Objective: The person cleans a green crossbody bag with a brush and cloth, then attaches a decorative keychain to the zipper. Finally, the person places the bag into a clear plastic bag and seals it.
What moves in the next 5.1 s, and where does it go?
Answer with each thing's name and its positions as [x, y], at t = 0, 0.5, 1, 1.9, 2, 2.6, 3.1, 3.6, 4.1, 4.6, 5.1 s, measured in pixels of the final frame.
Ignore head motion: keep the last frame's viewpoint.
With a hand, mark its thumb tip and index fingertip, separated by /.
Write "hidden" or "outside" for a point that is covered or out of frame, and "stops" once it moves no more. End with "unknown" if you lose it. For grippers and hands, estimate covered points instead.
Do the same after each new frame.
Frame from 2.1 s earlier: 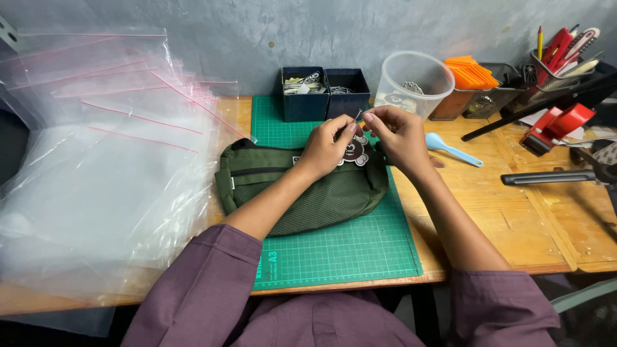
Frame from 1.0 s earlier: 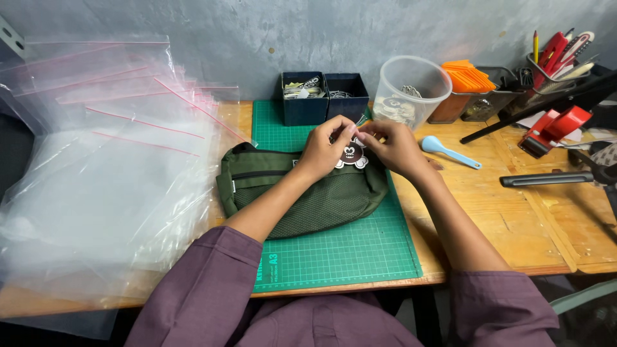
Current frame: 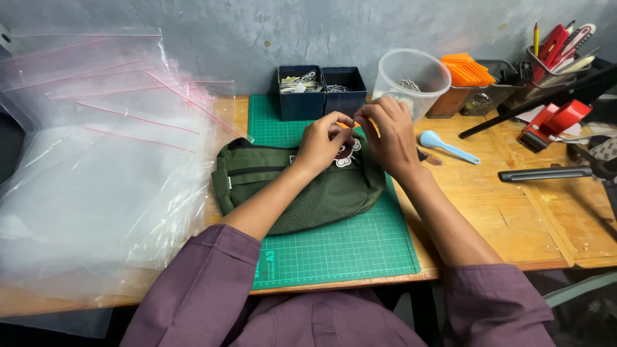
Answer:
left hand: [352, 132]/[358, 126] [345, 131]/[344, 130] [351, 130]/[352, 121] [350, 138]/[359, 132] [347, 134]/[354, 127] [349, 133]/[350, 132] [348, 135]/[346, 132] [349, 135]/[350, 131] [347, 128]/[348, 124] [347, 126]/[349, 122] [352, 135]/[354, 124]
right hand: [356, 114]/[358, 116] [356, 127]/[359, 127] [360, 129]/[359, 129] [359, 131]/[358, 131] [357, 132]/[357, 132] [355, 132]/[354, 129] [351, 131]/[352, 126] [355, 131]/[355, 128] [355, 127]/[357, 125] [352, 130]/[351, 123] [362, 126]/[363, 123]

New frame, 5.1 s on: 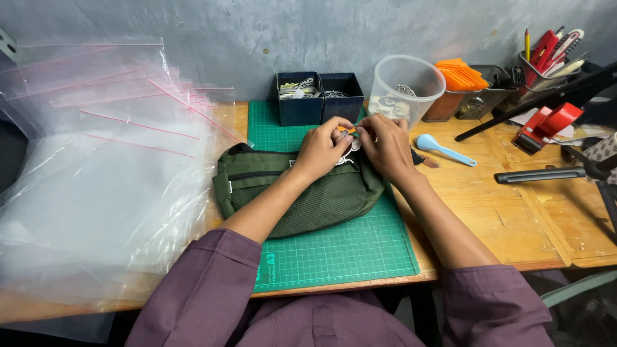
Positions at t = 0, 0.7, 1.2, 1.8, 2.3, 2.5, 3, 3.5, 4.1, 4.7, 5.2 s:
green crossbody bag: [299, 194] [299, 194] [303, 191] [302, 189] [296, 189] [299, 186] [296, 186] [318, 190] stops
skull and crossbones keychain tag: [344, 149] [341, 149] [340, 146] [345, 154] [349, 164] stops
clear plastic zip bag: [132, 188] [132, 188] [132, 188] [132, 188] [132, 188] [119, 204] [108, 203] [94, 202] [131, 181] [115, 193] [117, 198]
left hand: [350, 139]/[351, 128] [346, 142]/[351, 136] [325, 135]/[327, 136] [258, 165]/[259, 152] [177, 179]/[158, 169] [166, 183]/[167, 190] [193, 189]/[202, 180] [140, 154]/[156, 146] [167, 176]/[185, 164] [192, 155]/[197, 153] [201, 164]/[213, 141]
right hand: [359, 130]/[361, 127] [370, 117]/[363, 116] [332, 167]/[337, 142] [361, 157]/[356, 154] [297, 175]/[295, 173] [270, 180]/[268, 177] [250, 217]/[245, 177] [290, 180]/[298, 169] [262, 156]/[260, 158] [237, 162]/[246, 167] [275, 165]/[288, 142]

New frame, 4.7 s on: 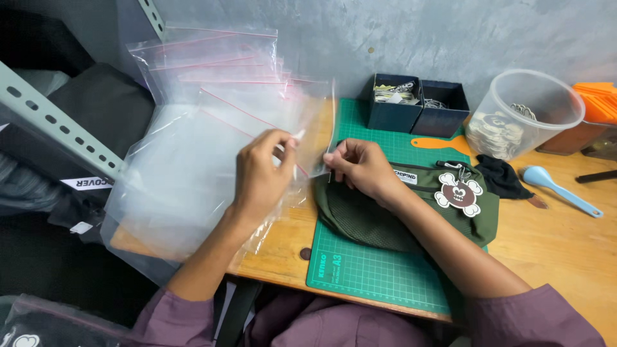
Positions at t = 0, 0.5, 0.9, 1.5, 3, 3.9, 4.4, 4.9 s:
green crossbody bag: [405, 204] [404, 201] [403, 204] [394, 197] [349, 168] [338, 171] [312, 169] [313, 149]
clear plastic zip bag: [227, 169] [228, 173] [223, 174] [247, 169] [253, 163] [257, 166] [267, 169] [286, 162]
left hand: [291, 144]/[295, 143] [294, 154]/[310, 134] [292, 161]/[304, 143] [303, 192]/[341, 173] [330, 179]/[352, 145] [333, 181]/[361, 132] [349, 175]/[376, 127] [379, 209]/[412, 158]
right hand: [325, 157]/[332, 164] [359, 167]/[375, 146] [371, 164]/[383, 163] [370, 147]/[375, 125] [363, 143]/[362, 103] [410, 180]/[424, 161] [375, 183]/[366, 161] [374, 156]/[365, 156]

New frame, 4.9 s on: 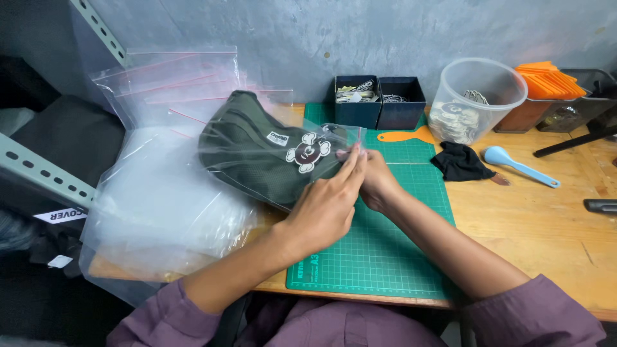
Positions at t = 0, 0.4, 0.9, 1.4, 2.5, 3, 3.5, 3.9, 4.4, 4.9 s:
green crossbody bag: [275, 156] [285, 166] [286, 164] [278, 165] stops
clear plastic zip bag: [246, 172] [264, 177] [267, 171] stops
left hand: [342, 205]/[366, 154] [360, 210]/[356, 159] [362, 222]/[354, 177] [366, 226]/[359, 181] [367, 229]/[355, 189] stops
right hand: [341, 157]/[333, 157] [367, 158]/[361, 166] [370, 173]/[365, 171] [359, 169]/[363, 172] [363, 135]/[363, 143] [362, 138]/[364, 146] [362, 143]/[365, 153] [362, 146]/[366, 156] [363, 136]/[364, 142] [363, 145]/[367, 151]

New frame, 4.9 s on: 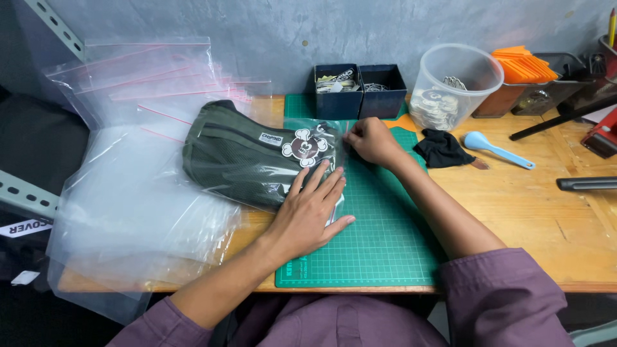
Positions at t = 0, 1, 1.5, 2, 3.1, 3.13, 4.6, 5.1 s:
left hand: [355, 220]/[343, 182] [355, 219]/[342, 179] [354, 218]/[342, 178] [355, 218]/[341, 176] [340, 207]/[341, 176] [341, 207]/[341, 176] [333, 192]/[327, 176] [336, 194]/[327, 176]
right hand: [346, 136]/[351, 142] [347, 142]/[349, 149] [345, 153]/[349, 162] [342, 154]/[347, 163] [348, 152]/[352, 161] [348, 152]/[351, 161] [347, 68]/[347, 67] [351, 70]/[353, 70]

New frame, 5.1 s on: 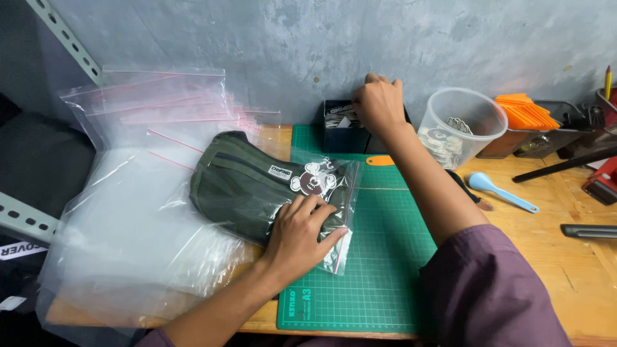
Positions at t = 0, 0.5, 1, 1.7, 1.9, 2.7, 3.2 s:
small logo stickers: hidden [359, 177] [356, 218] [349, 209] [368, 190] [343, 217] [346, 229]
left hand: [342, 231]/[333, 212] [337, 215]/[332, 216] [329, 200]/[327, 202] [331, 199]/[329, 203] [330, 198]/[328, 202] [342, 208]/[338, 209] [339, 212]/[335, 211]
right hand: [358, 106]/[360, 105] [379, 181]/[377, 183] [370, 213]/[370, 214] [365, 198]/[360, 190] [384, 189]/[381, 183] [337, 201]/[334, 193] [361, 191]/[364, 198]

